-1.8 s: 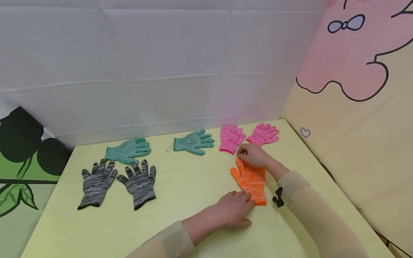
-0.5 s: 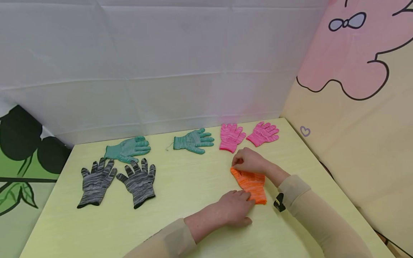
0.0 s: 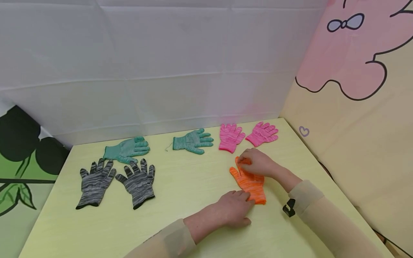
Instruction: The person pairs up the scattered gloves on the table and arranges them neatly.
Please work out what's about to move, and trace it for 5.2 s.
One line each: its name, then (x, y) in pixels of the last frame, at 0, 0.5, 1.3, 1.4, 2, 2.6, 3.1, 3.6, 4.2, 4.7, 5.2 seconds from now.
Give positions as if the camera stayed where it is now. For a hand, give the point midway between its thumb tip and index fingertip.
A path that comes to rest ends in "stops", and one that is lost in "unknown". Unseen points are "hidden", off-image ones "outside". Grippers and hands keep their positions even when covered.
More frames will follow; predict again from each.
left hand: (246, 211) (246, 212) (248, 211) (247, 208) (216, 183) (169, 175) (141, 182) (146, 184) (160, 189) (172, 188) (188, 185)
right hand: (234, 166) (252, 178) (253, 177) (254, 175) (257, 167) (259, 155) (257, 160) (258, 159) (268, 134) (265, 128) (260, 132)

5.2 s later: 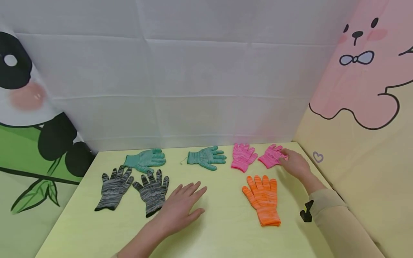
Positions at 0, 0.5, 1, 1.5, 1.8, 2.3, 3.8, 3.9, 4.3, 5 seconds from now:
pink knit glove: (272, 156) (272, 156) (271, 154) (272, 154) (272, 153) (272, 153) (276, 160) (276, 160) (275, 163) (281, 162)
left hand: (200, 198) (209, 200) (218, 194) (229, 189) (231, 186) (230, 184) (227, 185) (227, 186) (225, 187) (216, 187)
right hand: (273, 154) (270, 159) (263, 159) (261, 162) (261, 163) (262, 162) (281, 165) (281, 165) (279, 163) (280, 157)

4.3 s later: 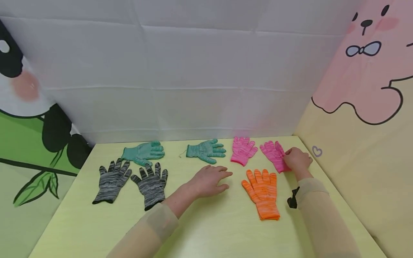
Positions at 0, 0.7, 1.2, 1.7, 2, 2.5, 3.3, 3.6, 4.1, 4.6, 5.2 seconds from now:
pink knit glove: (276, 156) (281, 156) (276, 154) (240, 167) (217, 187) (213, 196) (211, 202) stops
left hand: (225, 180) (215, 181) (207, 182) (196, 190) (188, 192) (186, 197) unknown
right hand: (279, 157) (281, 151) (274, 150) (243, 169) (220, 185) (211, 194) (215, 206) (213, 208) (214, 206) (230, 190) (243, 178)

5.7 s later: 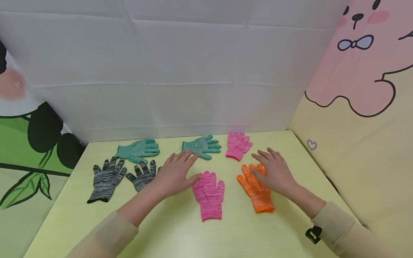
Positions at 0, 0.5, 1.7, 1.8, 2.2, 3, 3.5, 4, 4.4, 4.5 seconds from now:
pink knit glove: (238, 145) (238, 145) (238, 145) (238, 145) (240, 146) (233, 156) (234, 156) (233, 159) stops
left hand: (195, 164) (206, 156) (215, 150) (216, 149) (222, 155) (216, 154) stops
right hand: (246, 163) (251, 160) (212, 199) (213, 200) unknown

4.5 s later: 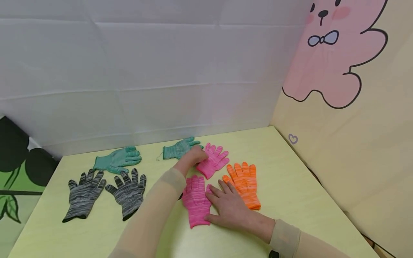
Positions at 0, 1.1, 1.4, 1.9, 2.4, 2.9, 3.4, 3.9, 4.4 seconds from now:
pink knit glove: (212, 161) (199, 146) (195, 145) (187, 150) (178, 156) (180, 164) (181, 167) (182, 174) (187, 184)
left hand: (199, 157) (190, 141) (185, 139) (175, 144) (165, 152) (166, 159) (166, 163) (167, 169) (171, 179)

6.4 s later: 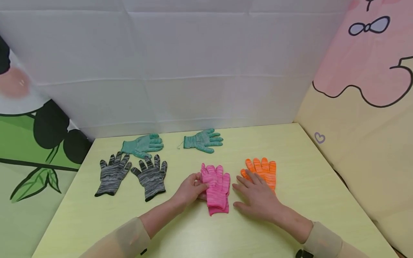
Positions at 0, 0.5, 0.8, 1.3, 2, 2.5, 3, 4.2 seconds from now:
left hand: (201, 182) (203, 188) (197, 189) (197, 197) (201, 209) (209, 204) unknown
right hand: (228, 194) (225, 195) (220, 203) (218, 207) (218, 210) (222, 185) (220, 187) (211, 167)

